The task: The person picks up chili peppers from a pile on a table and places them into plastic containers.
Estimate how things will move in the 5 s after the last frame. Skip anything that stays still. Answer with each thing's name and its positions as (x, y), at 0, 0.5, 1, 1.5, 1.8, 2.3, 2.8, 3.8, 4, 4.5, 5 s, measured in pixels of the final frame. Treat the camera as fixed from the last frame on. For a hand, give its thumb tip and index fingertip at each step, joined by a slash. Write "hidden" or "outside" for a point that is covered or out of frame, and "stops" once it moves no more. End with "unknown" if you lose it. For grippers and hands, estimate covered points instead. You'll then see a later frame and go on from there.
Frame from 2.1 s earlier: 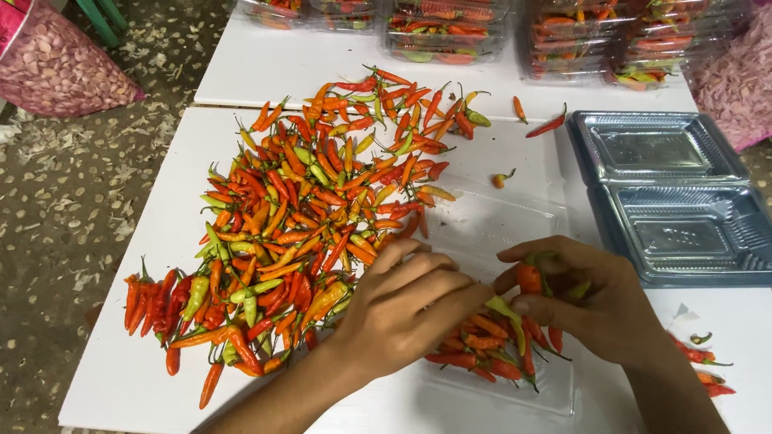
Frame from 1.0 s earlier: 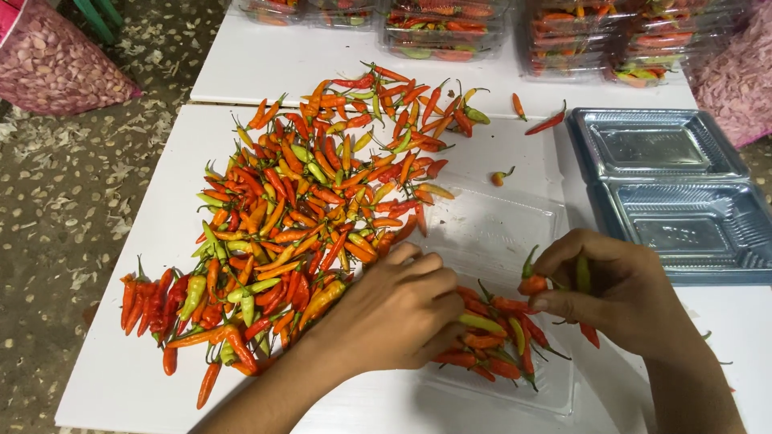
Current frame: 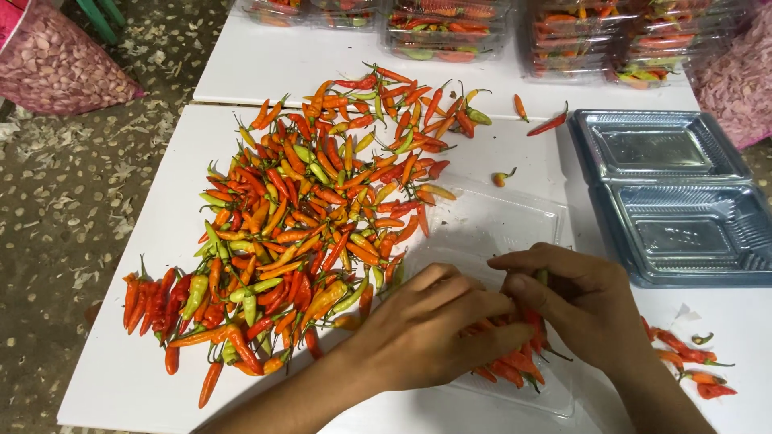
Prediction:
clear plastic clamshell container: (497, 299) (497, 299) (497, 299) (497, 299) (497, 299) (497, 299) (497, 299) (497, 299) (497, 299) (510, 288) (519, 283)
light green chili pepper: (542, 277) (541, 268) (540, 259) (557, 267) (557, 274) (550, 274) (543, 278) (527, 310) (527, 310) (527, 310) (546, 296)
long red chili pepper: hidden hidden (514, 306) (518, 306) (513, 309) (507, 303) (483, 293) (516, 300) (516, 300) (516, 300) (535, 284)
left hand: (504, 323)/(534, 328) (503, 321)/(518, 323) (494, 310)/(499, 291) (484, 305)/(479, 305) (502, 320)/(468, 313) (493, 305)/(465, 301) (498, 309)/(453, 302) (442, 251)/(427, 227) (436, 241)/(425, 219) (436, 236)/(430, 234) (437, 218)/(441, 225)
right hand: (511, 281)/(493, 265) (512, 279)/(480, 264) (542, 257)/(547, 198) (542, 266)/(547, 253) (532, 272)/(538, 257) (528, 275)/(534, 254) (523, 290)/(525, 256) (592, 328)/(593, 306) (574, 362)/(586, 315) (578, 367)/(594, 319) (616, 355)/(620, 312)

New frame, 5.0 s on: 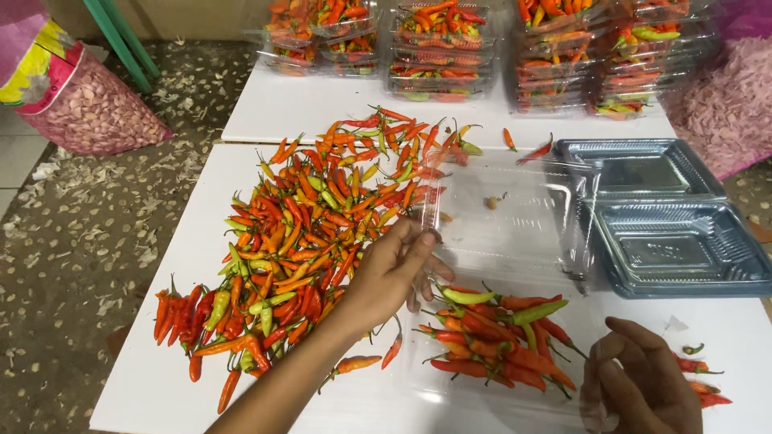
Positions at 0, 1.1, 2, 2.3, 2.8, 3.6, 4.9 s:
clear plastic clamshell container: (504, 295) (484, 302) (396, 137) (353, 98) (308, 6) (278, 3) (291, 23)
yellow-green chili pepper: (467, 297) (448, 289) (385, 115) (344, 83) outside outside hidden
light green chili pepper: (537, 312) (525, 312) (415, 172) (363, 139) (309, 28) (276, 15) (294, 21)
left hand: (432, 239)/(436, 247) (399, 225)/(430, 253) (352, 196)/(346, 174) (300, 143)/(310, 145) (255, 12)/outside outside outside
right hand: (602, 366)/(604, 324) (571, 288)/(516, 280) (468, 183)/(450, 145) (483, 107)/(473, 90) outside (341, 9)/(334, 1) (412, 6)/(439, 27)

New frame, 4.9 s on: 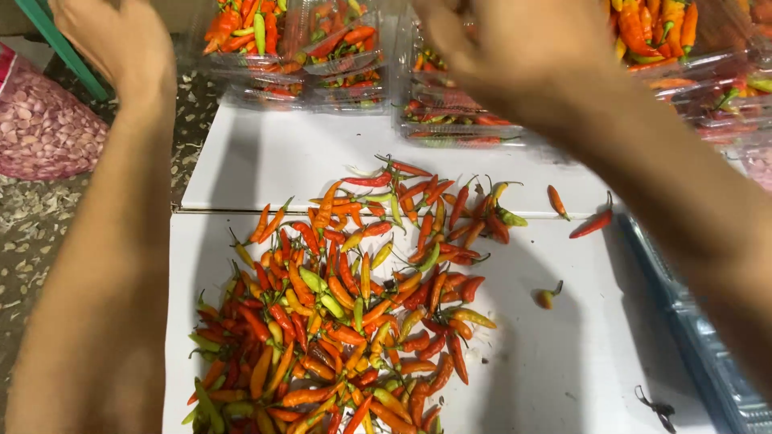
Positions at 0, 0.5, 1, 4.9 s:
clear plastic clamshell container: (718, 356) (718, 356) outside hidden
left hand: outside (585, 225)/(581, 223) (634, 221)/(624, 228) (721, 269)/(728, 227)
right hand: (446, 34)/(485, 65) (721, 213)/(707, 174) (721, 208)/(715, 184) unknown

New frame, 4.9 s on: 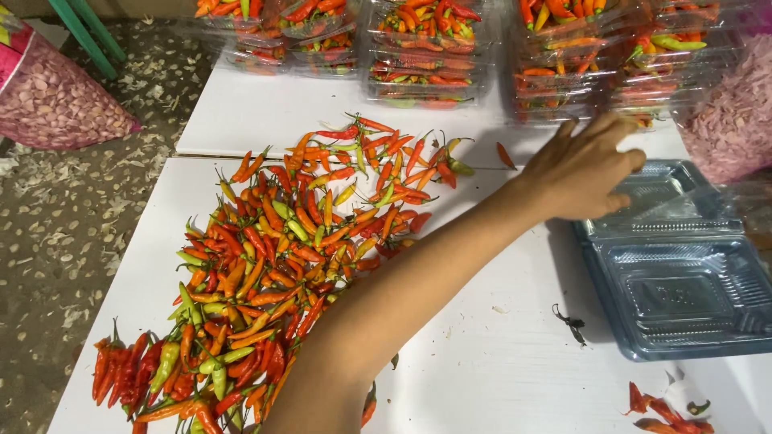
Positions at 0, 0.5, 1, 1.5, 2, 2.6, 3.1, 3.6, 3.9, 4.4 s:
clear plastic clamshell container: hidden hidden (559, 385) (464, 380) stops
handful of red and orange chilies: hidden hidden hidden hidden (393, 180) (391, 199) (382, 204) (376, 161) (334, 184) (318, 219)
small green chili pepper: hidden hidden hidden hidden hidden hidden (391, 204) (395, 166) (345, 183) (315, 195)
left hand: (626, 209)/(634, 174) (612, 228)/(624, 201) (370, 203)/(375, 182) (366, 288)/(365, 230) (361, 291)/(362, 237) (355, 289)/(357, 237) (354, 291)/(355, 239) (346, 254)/(326, 191) (274, 188)/(306, 173) (287, 199)/(317, 191)

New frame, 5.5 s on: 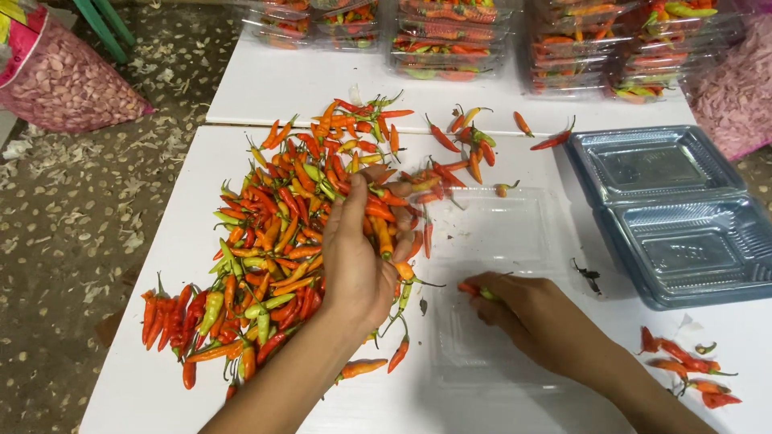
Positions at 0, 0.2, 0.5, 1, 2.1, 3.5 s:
handful of red and orange chilies: (381, 215) (378, 224) (377, 228) (376, 227) (399, 242) (433, 267)
small red chili pepper: (469, 289) (474, 267) (463, 308) (448, 324) stops
small green chili pepper: (489, 294) (500, 276) (496, 286) (483, 294) (468, 302) hidden
left hand: (359, 175)/(374, 181) (358, 184)/(383, 179) (357, 192)/(379, 188) (355, 194)/(381, 184) (375, 214)/(395, 205) (421, 242)/(441, 226)
right hand: (477, 303)/(465, 296) (480, 286)/(468, 275) (489, 297)/(458, 281) (486, 307)/(476, 296) (510, 299)/(505, 282) (477, 335)/(459, 311)

